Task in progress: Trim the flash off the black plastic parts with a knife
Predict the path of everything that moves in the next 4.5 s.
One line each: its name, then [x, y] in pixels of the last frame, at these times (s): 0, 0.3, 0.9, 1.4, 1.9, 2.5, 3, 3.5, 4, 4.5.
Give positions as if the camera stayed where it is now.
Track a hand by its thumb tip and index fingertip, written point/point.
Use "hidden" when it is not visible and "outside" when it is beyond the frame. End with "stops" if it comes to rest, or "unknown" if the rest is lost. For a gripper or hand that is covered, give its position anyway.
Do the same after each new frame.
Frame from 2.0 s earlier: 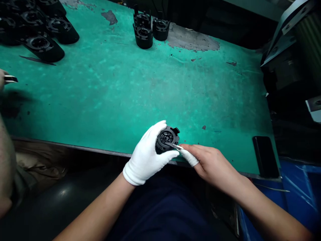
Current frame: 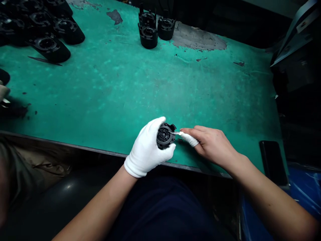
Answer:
round black plastic part: [165, 135] [167, 135] [165, 137] [161, 136] [163, 137] [163, 137] [159, 140] [157, 140] [157, 142] [150, 134]
thin trimming knife: [181, 134] [178, 131] [177, 134] [177, 144] [176, 146] [176, 145] [165, 168] [162, 186] [184, 179] [181, 139]
left hand: [171, 143]/[166, 119] [174, 142]/[166, 120] [166, 139]/[161, 121] [170, 147]/[158, 116] [170, 149]/[165, 118] [170, 151]/[169, 119] [169, 148]/[154, 126] [172, 152]/[151, 128] [170, 147]/[153, 129] [152, 145]/[138, 113]
right hand: [192, 139]/[180, 131] [187, 138]/[179, 130] [188, 140]/[178, 132] [188, 152]/[174, 144] [190, 154]/[174, 145] [193, 148]/[174, 147] [162, 184]/[156, 185] [158, 182]/[156, 183] [190, 176]/[177, 189] [190, 145]/[180, 137]

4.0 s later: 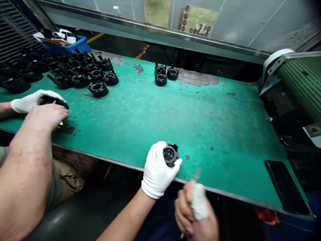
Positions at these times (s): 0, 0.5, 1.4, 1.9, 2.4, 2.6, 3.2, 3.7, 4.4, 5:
round black plastic part: [170, 155] [166, 146] [167, 146] [171, 168] [182, 178] [181, 181] [182, 178] [182, 179] [184, 192] [170, 179]
thin trimming knife: [194, 185] [190, 154] [184, 148] [183, 174] [207, 187] [197, 189] [188, 183] [189, 180] [190, 186] [179, 183]
left hand: [180, 160]/[167, 143] [167, 156]/[157, 130] [176, 154]/[164, 134] unknown
right hand: [198, 181]/[188, 195] [197, 159]/[188, 152] [194, 153]/[184, 145] [177, 187]/[177, 159] [204, 194]/[192, 184] [207, 194]/[195, 199] [193, 184]/[186, 196] [194, 184]/[191, 196] [184, 192]/[175, 187] [185, 187]/[177, 198]

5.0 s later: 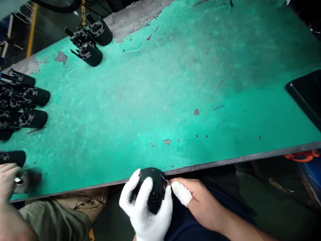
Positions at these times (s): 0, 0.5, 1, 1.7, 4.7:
round black plastic part: [150, 189] [150, 186] [151, 187] [152, 185] [78, 38]
thin trimming knife: [169, 182] [168, 178] [168, 176] [170, 177] [236, 78]
left hand: [162, 183]/[152, 182] [162, 182]/[156, 188] [164, 181]/[156, 189] [164, 182]/[160, 184] [121, 64]/[119, 63]
right hand: [174, 186]/[171, 200] [173, 182]/[170, 193] [174, 180]/[170, 192] [174, 180]/[167, 187] [222, 92]/[222, 74]

